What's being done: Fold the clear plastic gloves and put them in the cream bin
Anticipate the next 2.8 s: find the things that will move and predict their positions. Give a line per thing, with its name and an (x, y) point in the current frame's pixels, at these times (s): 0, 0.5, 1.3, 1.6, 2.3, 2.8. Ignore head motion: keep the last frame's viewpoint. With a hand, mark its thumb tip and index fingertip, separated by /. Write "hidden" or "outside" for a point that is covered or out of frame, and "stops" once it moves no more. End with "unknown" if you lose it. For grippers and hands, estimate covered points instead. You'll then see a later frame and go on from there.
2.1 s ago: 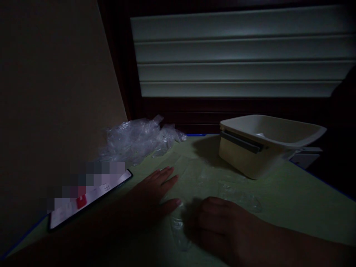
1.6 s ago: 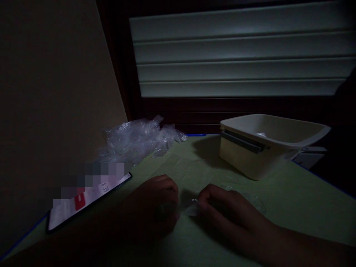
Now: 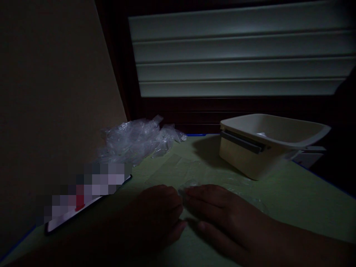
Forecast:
clear plastic glove: (192, 186) (192, 190) (194, 201) (193, 204) (194, 199) (196, 199)
left hand: (183, 219)/(178, 218) (181, 221)/(176, 222) (176, 200)/(172, 209) (178, 213)/(174, 220) (174, 226)/(186, 218) (186, 212)/(179, 218)
right hand: (199, 225)/(180, 205) (202, 203)/(201, 208) (208, 192)/(202, 196) (205, 210)/(197, 210) (203, 228)/(203, 243) (212, 204)/(214, 209)

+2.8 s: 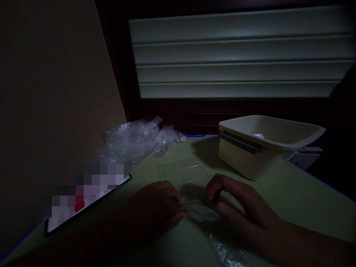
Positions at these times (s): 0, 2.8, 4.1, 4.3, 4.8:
left hand: (185, 212)/(178, 218) (184, 224)/(195, 224) (184, 220)/(192, 220) (185, 223)/(193, 223) (183, 224)/(191, 224)

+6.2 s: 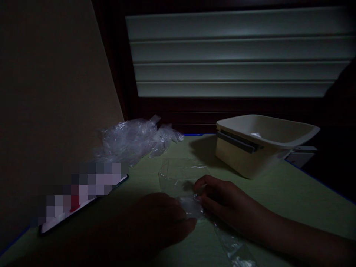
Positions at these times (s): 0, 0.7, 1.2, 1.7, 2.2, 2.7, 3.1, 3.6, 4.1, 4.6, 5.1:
clear plastic glove: (190, 197) (189, 191) (192, 191) (194, 193) (192, 191) (190, 191) (190, 189) (188, 195) (186, 194) stops
right hand: (200, 200)/(195, 198) (205, 222)/(199, 231) (199, 226)/(202, 233) (201, 228)/(203, 237) (201, 231)/(203, 239) (201, 229)/(195, 233) (197, 230)/(185, 226) (207, 205)/(200, 209) (216, 232)/(189, 214) (208, 232)/(190, 223) (200, 206)/(199, 216)

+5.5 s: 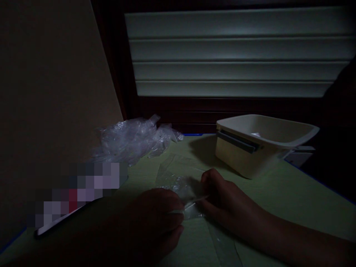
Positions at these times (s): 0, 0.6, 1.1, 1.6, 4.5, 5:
left hand: (181, 223)/(182, 230) (181, 230)/(196, 218) (179, 217)/(195, 204) (182, 213)/(190, 200) unknown
right hand: (201, 200)/(203, 192) (199, 197)/(203, 201) (197, 234)/(192, 237) (196, 239)/(194, 239) (198, 222)/(196, 232) (198, 241)/(194, 231)

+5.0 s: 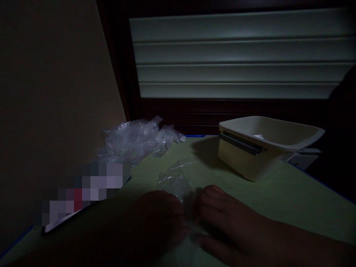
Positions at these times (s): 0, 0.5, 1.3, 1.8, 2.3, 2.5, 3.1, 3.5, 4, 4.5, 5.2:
clear plastic glove: (186, 193) (187, 193) (188, 193) (188, 193) (189, 192) (188, 192) (186, 196) (190, 206) (194, 214) (196, 218) (196, 217)
left hand: (189, 224)/(179, 232) (188, 237)/(181, 231) (195, 252)/(187, 236) (186, 226)/(191, 220) (174, 196)/(171, 201) (173, 192)/(172, 200) (173, 192)/(173, 192) (175, 198)/(166, 209) (175, 199)/(167, 209) (177, 200)/(173, 209) (166, 183)/(164, 166)
right hand: (200, 243)/(196, 232) (202, 216)/(200, 217) (197, 211)/(201, 216) (203, 235)/(197, 240) (203, 228)/(199, 235) (203, 235)/(184, 227) (208, 209)/(189, 203) (210, 203)/(189, 202) (214, 199)/(192, 198) (205, 189)/(192, 185) (207, 172)/(205, 178)

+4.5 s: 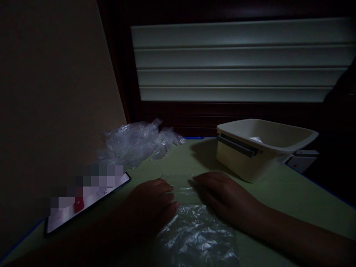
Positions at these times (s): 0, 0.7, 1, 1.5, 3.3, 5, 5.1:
clear plastic glove: (195, 219) (195, 218) (197, 217) (198, 217) (200, 211) (193, 203) (193, 203)
left hand: (176, 201)/(172, 210) (165, 185)/(164, 167) (164, 181)/(167, 176) (162, 184)/(165, 179) (157, 193)/(164, 200) unknown
right hand: (204, 190)/(191, 186) (205, 173)/(204, 179) (206, 172)/(204, 173) (203, 179)/(202, 181) unknown

